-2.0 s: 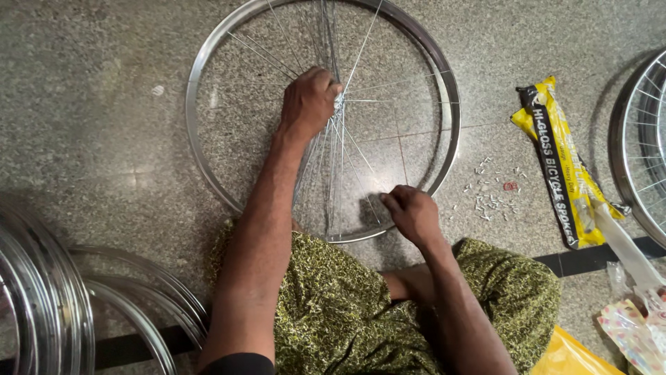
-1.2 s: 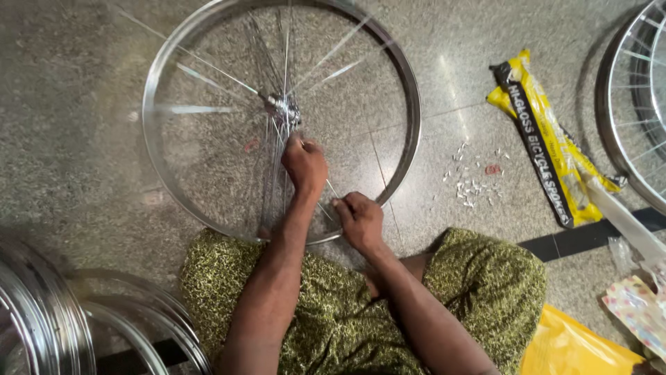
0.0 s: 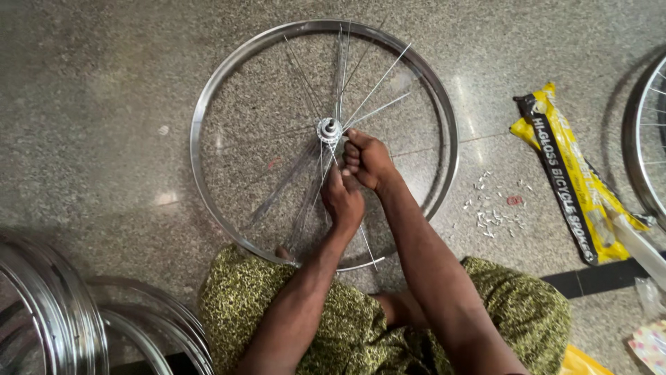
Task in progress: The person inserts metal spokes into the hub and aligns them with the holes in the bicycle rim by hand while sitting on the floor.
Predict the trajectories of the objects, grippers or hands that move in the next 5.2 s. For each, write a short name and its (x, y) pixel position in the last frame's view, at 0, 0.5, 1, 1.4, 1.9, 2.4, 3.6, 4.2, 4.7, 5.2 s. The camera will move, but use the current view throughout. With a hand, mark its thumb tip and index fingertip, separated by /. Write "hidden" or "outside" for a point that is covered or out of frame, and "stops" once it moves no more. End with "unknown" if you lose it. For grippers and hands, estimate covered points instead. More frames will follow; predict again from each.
chrome bicycle rim: (324, 146) (324, 146) (324, 146) (324, 146) (323, 145) (330, 145) (322, 142) (327, 137) (332, 133) (326, 137)
wheel hub with metal spokes: (330, 131) (331, 132) (332, 132) (335, 134) (348, 145) (342, 139) (332, 126) (334, 126) (344, 121) (336, 126)
left hand: (347, 170)/(345, 161) (349, 171)/(340, 161) (351, 172)/(344, 161) (373, 174)/(364, 167) (385, 208)/(385, 210) (387, 224)/(384, 222) (390, 232)/(380, 218) (384, 230)/(378, 229) stops
right hand: (352, 133)/(346, 135) (348, 122)/(345, 127) (436, 175)/(428, 181) (389, 241)/(387, 234) (411, 229)/(412, 243) (412, 234)/(412, 245) (416, 230)/(416, 242) (411, 228)/(410, 238) (403, 255)/(394, 245) (396, 257)/(389, 245)

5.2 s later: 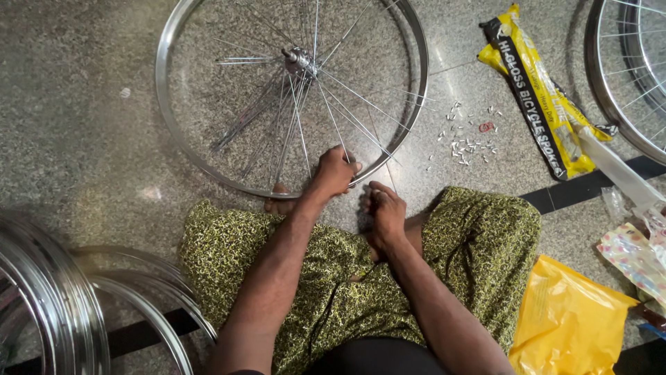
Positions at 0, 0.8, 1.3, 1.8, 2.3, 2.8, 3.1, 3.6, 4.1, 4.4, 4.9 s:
right hand: (376, 191)/(368, 182) (364, 190)/(365, 184) (364, 186)/(363, 181) (370, 184)/(359, 175) (365, 183)/(362, 176) (369, 184)/(362, 176) (371, 195)/(367, 184) (369, 188)/(366, 185) (368, 192)/(368, 186) (367, 187)/(362, 183) (369, 181)/(362, 182)

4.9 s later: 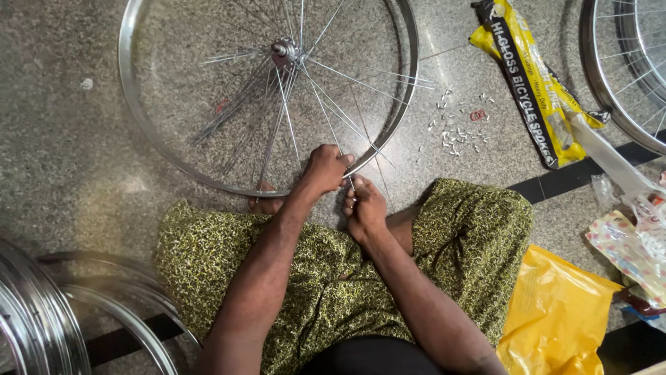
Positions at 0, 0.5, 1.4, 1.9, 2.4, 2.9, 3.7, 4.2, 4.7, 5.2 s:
chrome bicycle rim: (268, 63) (270, 61) (265, 62) (261, 64) (267, 63) (278, 72) (281, 70) stops
handful of small spoke nipples: (354, 198) (359, 195) (382, 189) (375, 180) (387, 182) hidden hidden hidden hidden hidden
left hand: (351, 155)/(343, 168) (350, 155)/(343, 169) (331, 167)/(323, 150) (351, 154)/(345, 154) (361, 161)/(365, 152) (369, 158)/(368, 152) (369, 165)/(367, 162) (361, 163)/(358, 162) (354, 165)/(351, 165) (355, 166)/(350, 164)
right hand: (359, 177)/(352, 179) (370, 174)/(353, 169) (384, 171)/(380, 175) (376, 159)/(372, 161) (400, 170)/(396, 161) (401, 169)/(398, 160) (398, 160)/(394, 156) (395, 161)/(393, 158) stops

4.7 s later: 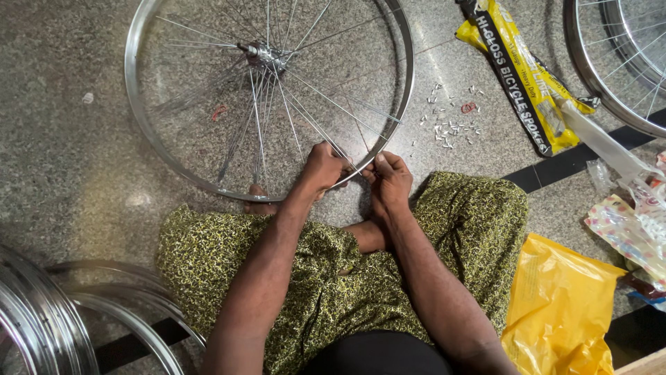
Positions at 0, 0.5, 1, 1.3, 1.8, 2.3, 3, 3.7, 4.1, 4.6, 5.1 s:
chrome bicycle rim: (268, 70) (267, 69) (269, 68) (262, 69) (263, 69) (261, 69) (257, 67) (261, 68) (259, 66) (249, 71) (249, 71)
wheel hub with metal spokes: (264, 56) (264, 56) (272, 55) (266, 58) (266, 59) (264, 57) (263, 57) (269, 59) (268, 58) (255, 68) (260, 70)
left hand: (345, 162)/(342, 163) (346, 163)/(341, 162) (337, 162)/(336, 161) (341, 162)/(336, 160) (341, 161)/(337, 162) (340, 160)/(335, 159) (340, 161)/(333, 161) (341, 163)/(333, 162) (305, 177)/(299, 176) (289, 110)/(291, 117) (301, 119)/(292, 112)
right hand: (380, 156)/(379, 154) (380, 154)/(379, 153) (352, 180)/(352, 177) (353, 180)/(352, 176) (352, 180)/(350, 176) (351, 175)/(351, 169) (358, 167)/(348, 168) (368, 167)/(349, 164) (371, 149)/(374, 140) (313, 90)/(326, 92) (333, 131)/(341, 126)

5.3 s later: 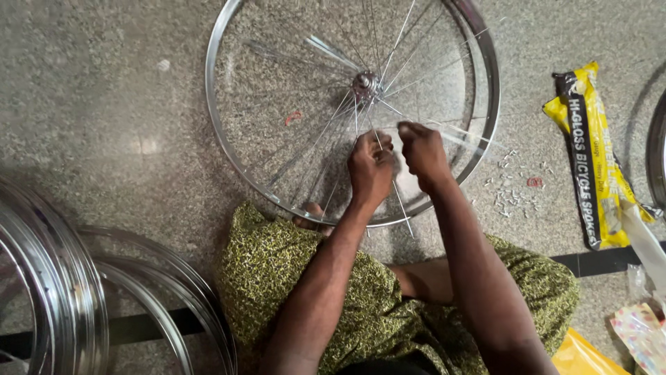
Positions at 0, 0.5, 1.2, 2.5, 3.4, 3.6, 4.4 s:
chrome bicycle rim: (353, 85) (353, 85) (353, 85) (354, 91) (364, 102) (367, 100) (371, 98)
left hand: (387, 153)/(382, 134) (388, 155)/(380, 136) (386, 155)/(377, 135) (416, 203)/(409, 202) (417, 197)/(408, 199) (415, 200)/(408, 203) (415, 205)/(407, 207)
right hand: (404, 130)/(397, 127) (387, 79)/(380, 82) (396, 61)/(401, 74) (443, 233)/(436, 227) (448, 219)/(441, 209) (450, 215)/(442, 212) (456, 209)/(448, 208)

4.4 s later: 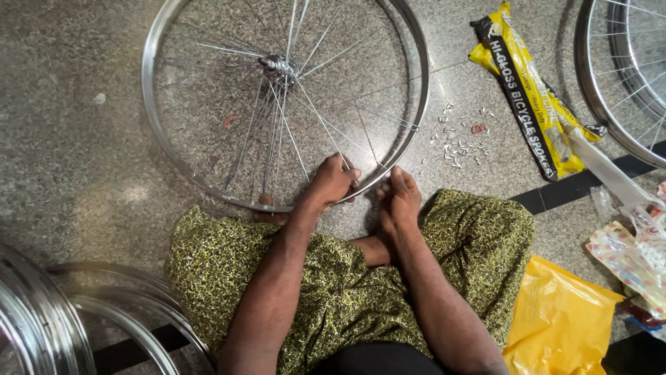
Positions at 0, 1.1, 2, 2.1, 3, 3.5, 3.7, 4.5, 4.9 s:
wheel hub with metal spokes: (278, 70) (282, 70) (282, 70) (283, 71) (274, 67) (285, 62) (286, 59) (271, 70) (274, 70)
handful of small spoke nipples: hidden hidden (360, 198) (364, 200) (373, 203) (396, 190) (396, 196) hidden hidden
left hand: (358, 172)/(353, 176) (355, 169)/(350, 169) (355, 170)/(349, 171) (354, 169)/(349, 170) (344, 163)/(342, 159) (363, 161)/(351, 168) (375, 162)/(369, 161) (348, 174)/(345, 177) (352, 170)/(348, 171)
right hand: (398, 167)/(392, 168) (361, 191)/(360, 185) (373, 180)/(360, 189) (376, 183)/(366, 187) (376, 190)/(370, 185) (407, 178)/(404, 171) (398, 176)/(398, 171) (369, 185)/(366, 178) (365, 189)/(362, 185)

